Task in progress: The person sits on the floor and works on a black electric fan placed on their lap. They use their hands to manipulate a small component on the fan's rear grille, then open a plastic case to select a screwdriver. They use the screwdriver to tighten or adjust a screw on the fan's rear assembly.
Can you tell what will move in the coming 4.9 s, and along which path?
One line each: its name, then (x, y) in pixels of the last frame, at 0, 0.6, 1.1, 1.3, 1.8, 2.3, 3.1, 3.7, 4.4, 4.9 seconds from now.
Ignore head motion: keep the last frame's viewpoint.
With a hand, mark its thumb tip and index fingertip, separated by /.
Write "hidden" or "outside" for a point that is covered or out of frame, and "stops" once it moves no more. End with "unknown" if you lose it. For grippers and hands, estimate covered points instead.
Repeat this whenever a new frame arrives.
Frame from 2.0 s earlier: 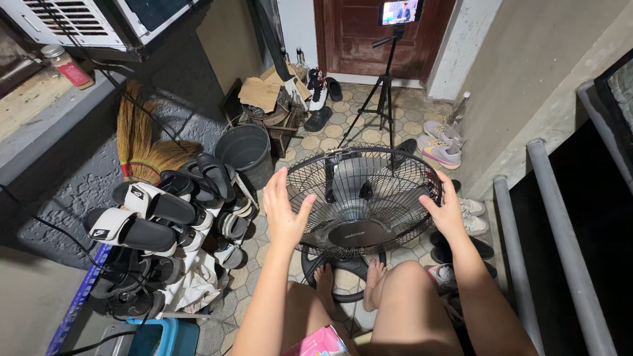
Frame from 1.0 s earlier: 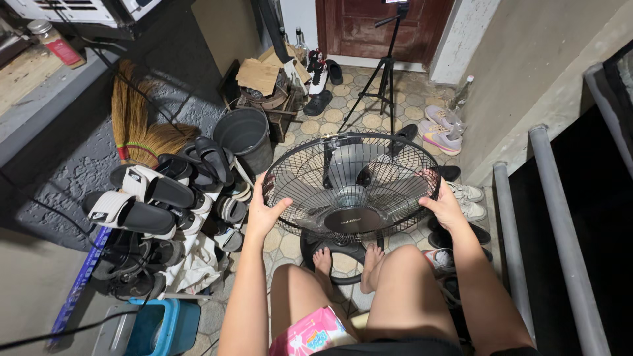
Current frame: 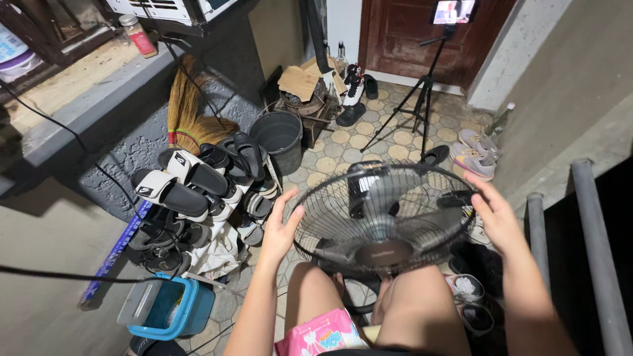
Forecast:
black electric fan: (381, 222) (385, 244) stops
left hand: (302, 209)/(296, 190) (372, 212)/(374, 205) (369, 213)/(372, 207) (367, 213)/(364, 209) (368, 211)/(363, 208) (370, 210)/(364, 207) (368, 214)/(364, 204) (372, 216)/(368, 210) (370, 214)/(366, 210) (378, 224)/(376, 214)
right hand: (472, 198)/(467, 177) (399, 211)/(397, 202) (395, 217)/(398, 210) (395, 219)/(397, 209) (402, 213)/(398, 203) (395, 210)/(390, 206) (392, 233)/(387, 197) (410, 218)/(410, 207) (397, 223)/(395, 207) (393, 225)/(396, 211)

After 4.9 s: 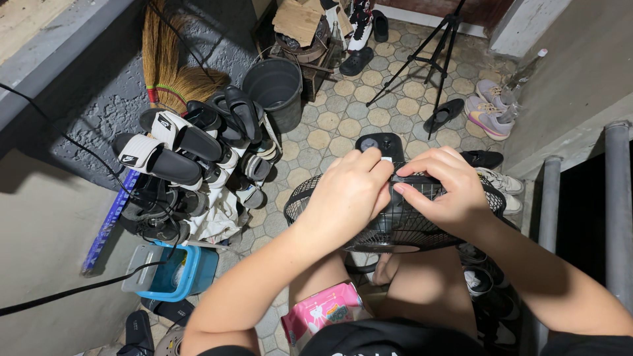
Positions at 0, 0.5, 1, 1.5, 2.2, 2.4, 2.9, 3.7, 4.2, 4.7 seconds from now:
left hand: (386, 189)/(384, 178) (386, 182)/(384, 175) (378, 178)/(373, 178) (369, 186)/(373, 163) (378, 187)/(373, 179) (375, 178)/(368, 179) (367, 166)/(366, 168) (367, 176)/(368, 167) (378, 176)/(382, 163) (381, 181)/(383, 169)
right hand: (401, 188)/(406, 173) (399, 188)/(405, 174) (391, 183)/(396, 170) (390, 183)/(384, 165) (390, 183)/(386, 167) (388, 184)/(388, 167) (385, 179)/(386, 158) (392, 174)/(393, 169) (412, 177)/(408, 164) (410, 173)/(406, 159)

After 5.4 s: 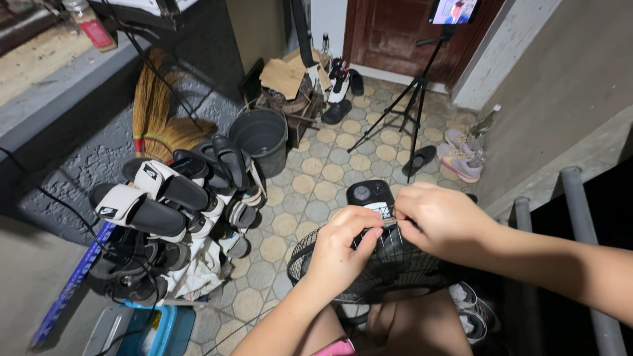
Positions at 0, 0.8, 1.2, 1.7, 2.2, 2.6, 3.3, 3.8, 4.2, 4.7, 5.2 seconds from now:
left hand: (379, 232)/(379, 223) (383, 233)/(380, 226) (378, 229)/(373, 223) (369, 232)/(368, 227) (364, 250)/(370, 234) (372, 254)/(370, 253) (375, 236)/(375, 227) (365, 233)/(364, 224) (362, 234)/(360, 228) (374, 234)/(374, 224) (376, 237)/(380, 218)
right hand: (402, 225)/(404, 217) (400, 230)/(400, 224) (409, 233)/(395, 215) (397, 236)/(391, 221) (394, 235)/(392, 227) (393, 241)/(392, 233) (408, 235)/(396, 225) (401, 223)/(389, 219) (395, 227)/(381, 222) (395, 230)/(393, 221) (402, 232)/(400, 221)

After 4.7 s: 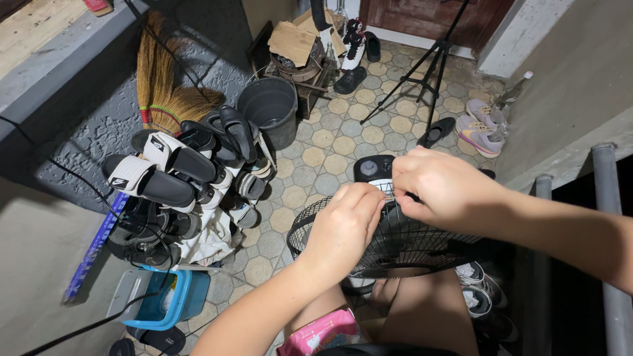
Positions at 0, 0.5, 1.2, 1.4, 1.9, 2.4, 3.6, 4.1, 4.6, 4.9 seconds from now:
left hand: (382, 210)/(382, 198) (383, 213)/(389, 192) (391, 207)/(387, 198) (388, 207)/(385, 194) (384, 203)/(381, 197) (388, 209)/(386, 200) (391, 216)/(388, 211) (390, 216)/(392, 205) (385, 207)/(378, 205) (383, 208)/(378, 204)
right hand: (403, 205)/(402, 196) (410, 208)/(409, 196) (408, 207)/(409, 197) (403, 207)/(408, 200) (401, 203)/(402, 195) (408, 213)/(412, 208) (406, 217)/(413, 211) (417, 218)/(420, 213) (425, 204)/(419, 199) (420, 214)/(412, 205)

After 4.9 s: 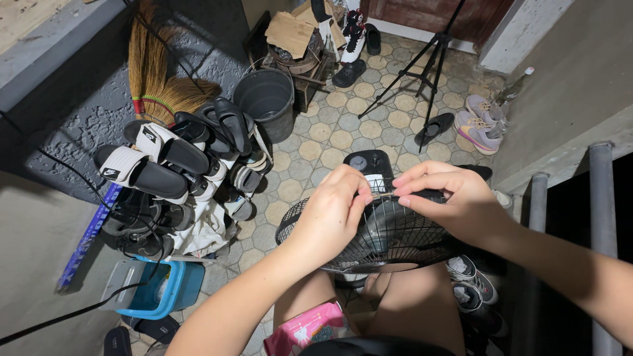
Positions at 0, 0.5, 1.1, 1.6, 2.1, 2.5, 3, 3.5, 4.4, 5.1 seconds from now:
left hand: (368, 197)/(363, 193) (368, 204)/(365, 199) (370, 196)/(365, 191) (379, 201)/(375, 197) (375, 203)/(382, 190) (381, 204)/(385, 194) (382, 198)/(388, 182) (372, 193)/(372, 185) (368, 195)/(368, 189) (370, 197)/(365, 190)
right hand: (405, 204)/(398, 195) (406, 208)/(397, 200) (405, 202)/(405, 192) (409, 193)/(404, 187) (415, 196)/(425, 188) (425, 183)/(420, 177) (416, 186)/(425, 176) (396, 189)/(388, 180) (393, 189)/(388, 187) (410, 201)/(402, 188)

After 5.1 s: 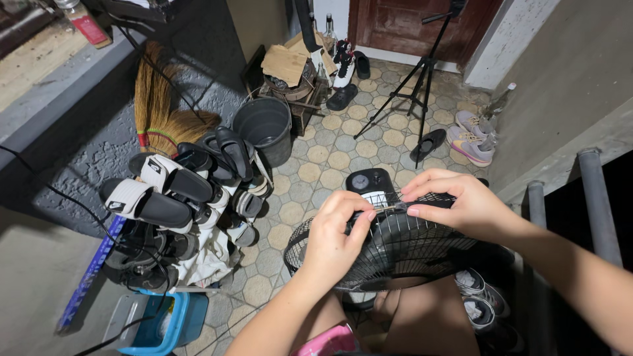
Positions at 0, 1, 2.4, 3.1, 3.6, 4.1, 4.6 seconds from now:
left hand: (372, 214)/(368, 208) (358, 217)/(356, 210) (368, 221)/(363, 216) (346, 200)/(351, 191) (358, 207)/(355, 201) (374, 217)/(375, 210) (380, 215)/(379, 207)
right hand: (412, 215)/(403, 203) (382, 218)/(380, 206) (387, 218)/(383, 208) (383, 211)/(386, 202) (382, 209)/(380, 201) (399, 218)/(398, 211) (409, 212)/(403, 205)

